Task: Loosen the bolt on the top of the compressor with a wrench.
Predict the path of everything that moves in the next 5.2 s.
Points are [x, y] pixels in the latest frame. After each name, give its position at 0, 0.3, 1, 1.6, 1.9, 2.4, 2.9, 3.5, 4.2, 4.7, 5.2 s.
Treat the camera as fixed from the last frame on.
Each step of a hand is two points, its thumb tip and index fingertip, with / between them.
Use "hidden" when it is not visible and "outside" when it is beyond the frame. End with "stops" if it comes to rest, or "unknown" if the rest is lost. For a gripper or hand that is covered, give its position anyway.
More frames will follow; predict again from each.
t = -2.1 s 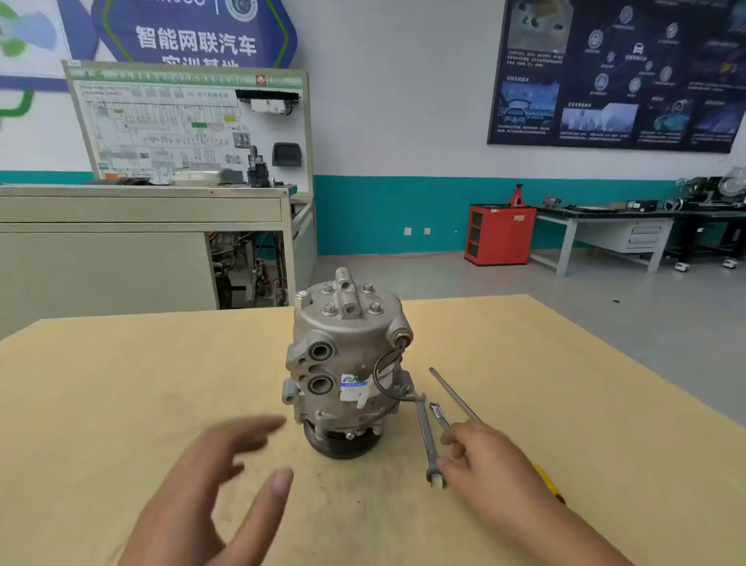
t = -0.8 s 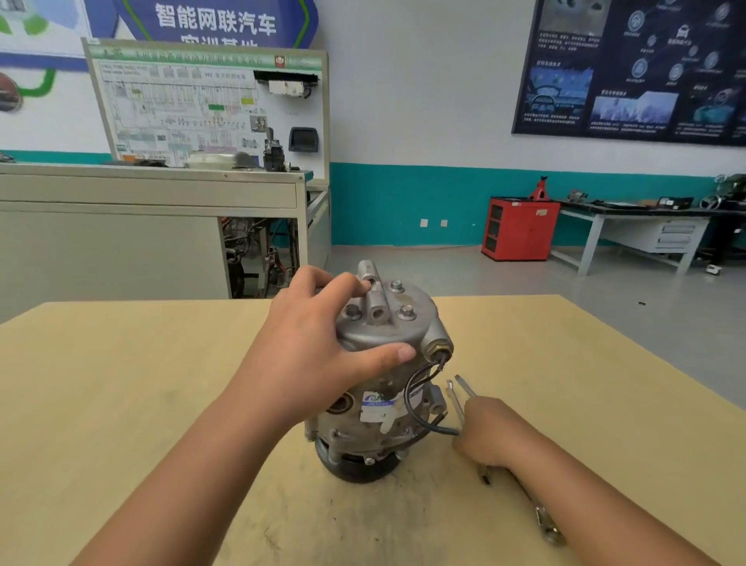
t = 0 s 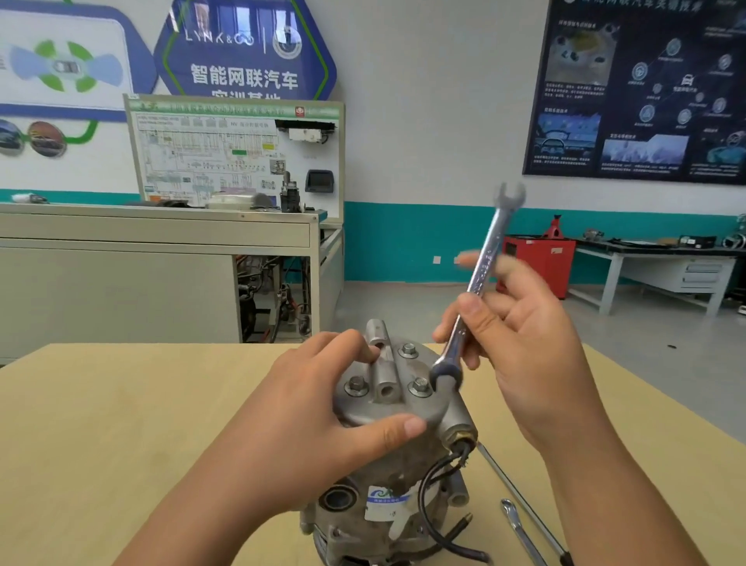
silver open-ended wrench: [478, 284] [495, 271] [505, 298] [485, 286] [474, 286] [458, 279] [471, 283] [458, 272] [469, 280] [471, 277] [480, 287]
left hand: [431, 436]/[391, 357] [430, 435]/[389, 360] [426, 435]/[385, 371] [428, 431]/[389, 375] [432, 432]/[389, 370] stops
right hand: [461, 294]/[459, 252] [489, 286]/[461, 275] [506, 270]/[471, 301] [485, 263]/[456, 296] [471, 262]/[443, 295] [461, 250]/[434, 285] [496, 234]/[472, 278] [480, 223]/[459, 276] [494, 232]/[469, 282] [501, 222]/[468, 279] [514, 237]/[476, 284]

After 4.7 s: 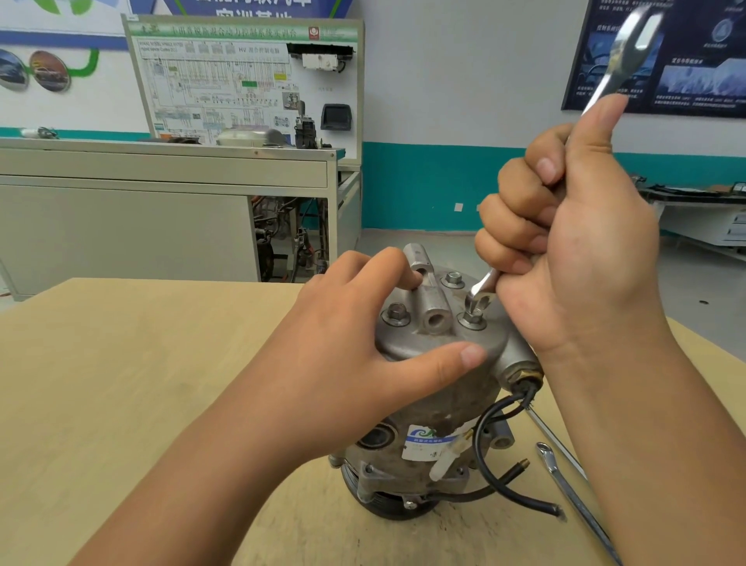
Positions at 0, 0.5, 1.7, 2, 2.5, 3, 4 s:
gray metal compressor: [423, 393] [423, 394] [413, 396] [415, 389] [415, 389] [408, 377] [411, 392]
silver open-ended wrench: [551, 181] [559, 196] [535, 179] [536, 172] [542, 171] [493, 176] [463, 185]
left hand: [496, 366]/[433, 299] [494, 367]/[439, 295] [493, 365]/[430, 298] [499, 92]/[482, 151] outside/[646, 63] outside/[609, 55] [401, 429]/[451, 236]
right hand: [602, 101]/[553, 179] [615, 127]/[560, 188] [560, 103]/[527, 186] [563, 99]/[528, 187] [558, 102]/[531, 174] [543, 78]/[478, 176] outside/[505, 102]

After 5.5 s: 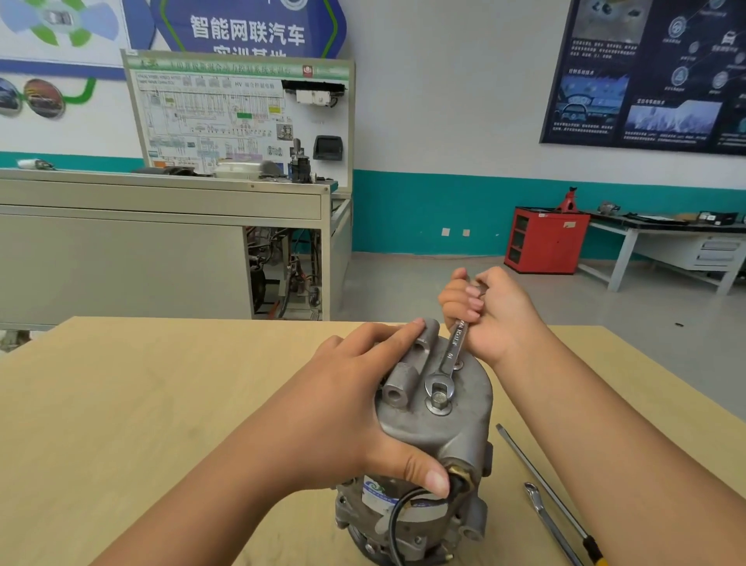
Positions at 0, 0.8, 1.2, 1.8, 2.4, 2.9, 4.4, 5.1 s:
gray metal compressor: [420, 453] [419, 443] [435, 462] [419, 455] [422, 453] [436, 441] [444, 442] [439, 424]
silver open-ended wrench: [458, 338] [503, 347] [532, 390] [524, 385] [513, 379] [500, 350] [543, 359] [573, 336]
left hand: [448, 502]/[436, 311] [469, 487]/[430, 308] [506, 555]/[447, 317] [484, 506]/[433, 316] [492, 439]/[439, 344] [484, 423]/[461, 345] [485, 393]/[457, 336] [446, 390]/[473, 338]
right hand: [461, 281]/[463, 276] [548, 310]/[558, 299] [595, 365]/[604, 360] [585, 358]/[558, 385] [517, 331]/[535, 385] [489, 293]/[518, 333] [552, 320]/[568, 372] [577, 302]/[622, 349]

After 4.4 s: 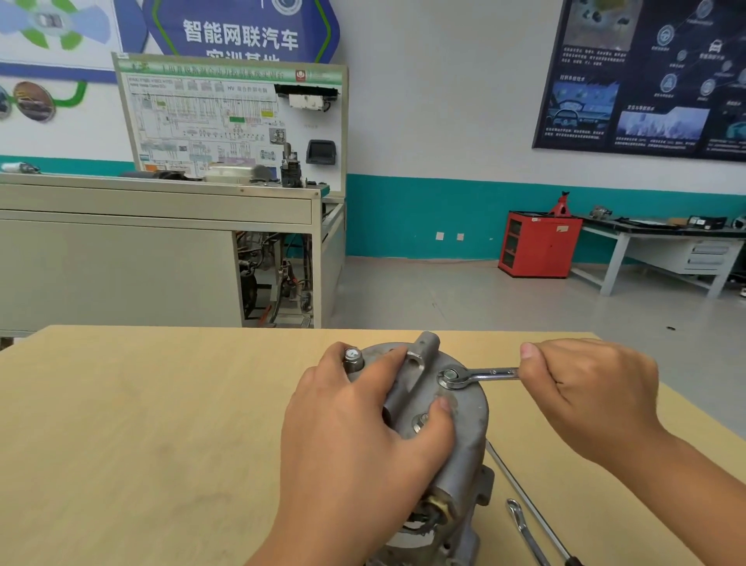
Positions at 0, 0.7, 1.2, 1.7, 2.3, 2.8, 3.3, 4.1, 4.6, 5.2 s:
gray metal compressor: [417, 461] [418, 434] [418, 439] [459, 450] [454, 458] [455, 451] [457, 453] [455, 437] [458, 428] [464, 429]
silver open-ended wrench: [520, 373] [548, 350] [544, 376] [580, 412] [566, 419] [564, 380] [544, 370] [525, 353] [514, 351] [525, 299]
left hand: [451, 414]/[429, 349] [414, 408]/[446, 352] [396, 371]/[453, 372] [534, 501]/[425, 296] [516, 496]/[461, 355] [505, 483]/[479, 357] [502, 483]/[482, 362] [491, 480]/[476, 346] [483, 416]/[472, 350] [456, 412]/[469, 357]
right hand: [528, 332]/[545, 387] [552, 314]/[597, 364] [569, 352]/[590, 396] [599, 353]/[606, 427] [590, 339]/[614, 431] [567, 311]/[592, 383] [542, 326]/[588, 376] [516, 319]/[563, 354] [506, 314]/[538, 350] [515, 260]/[522, 308]

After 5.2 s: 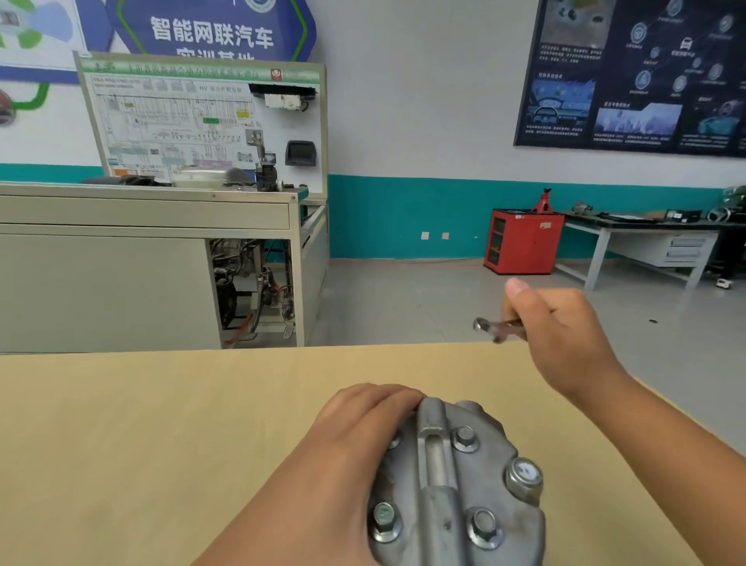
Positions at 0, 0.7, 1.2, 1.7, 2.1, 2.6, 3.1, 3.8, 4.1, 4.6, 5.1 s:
gray metal compressor: [449, 513] outside outside outside outside outside outside outside outside outside outside
silver open-ended wrench: [519, 328] outside [680, 299] [705, 409] [630, 386] [582, 382] [533, 389] [502, 374] [502, 389] [589, 387] [625, 378]
left hand: [437, 496]/[453, 414] outside/[461, 431] outside/[427, 380] outside/[445, 397] outside/[448, 403] outside/[446, 400] outside/[498, 405] [527, 475]/[552, 472] [519, 507]/[576, 549] [525, 496]/[545, 502] [614, 487]/[612, 488]
right hand: [505, 284]/[515, 336] [682, 378]/[672, 363] [652, 246]/[591, 320] [659, 403]/[599, 411] [616, 374]/[564, 398] [572, 363]/[531, 389] [515, 364]/[496, 412] [467, 362]/[474, 381] [473, 382]/[469, 404] [592, 383]/[520, 424] [615, 357]/[550, 367]

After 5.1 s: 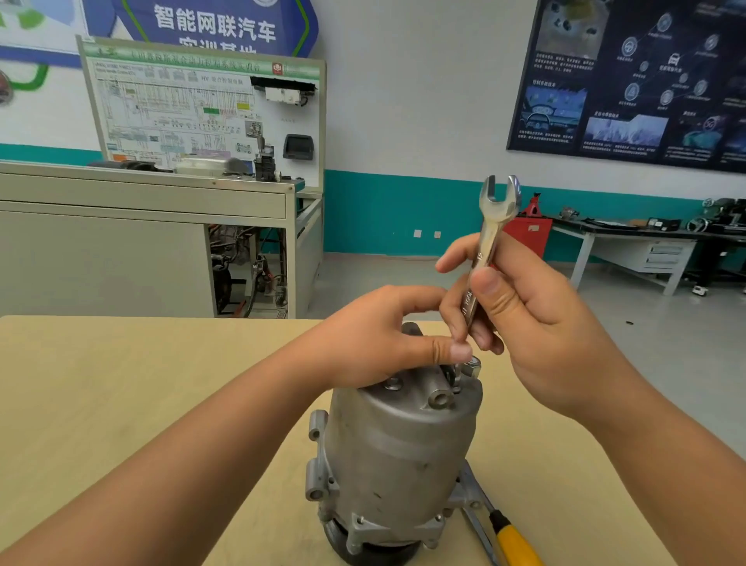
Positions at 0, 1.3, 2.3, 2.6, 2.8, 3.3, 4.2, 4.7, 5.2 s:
gray metal compressor: [399, 446] [370, 461] [365, 468] [363, 470] [362, 471] [359, 470] [358, 475] [359, 475] [356, 481]
silver open-ended wrench: [479, 280] [449, 283] [446, 291] [431, 297] [416, 289] [427, 314] [467, 333] [460, 328] [451, 321]
left hand: [481, 354]/[473, 346] [435, 457]/[404, 317] [428, 478]/[400, 319] [428, 479]/[399, 316] [431, 475]/[404, 325] [438, 476]/[402, 334] [435, 469]/[399, 316] [437, 476]/[401, 324] [435, 469]/[402, 336]
right hand: [467, 262]/[434, 269] [441, 255]/[421, 276] [434, 255]/[426, 285] [416, 263]/[406, 295] [388, 256]/[371, 287] [428, 282]/[414, 347] [465, 297]/[440, 333] [459, 277]/[422, 350] [415, 277]/[411, 343]

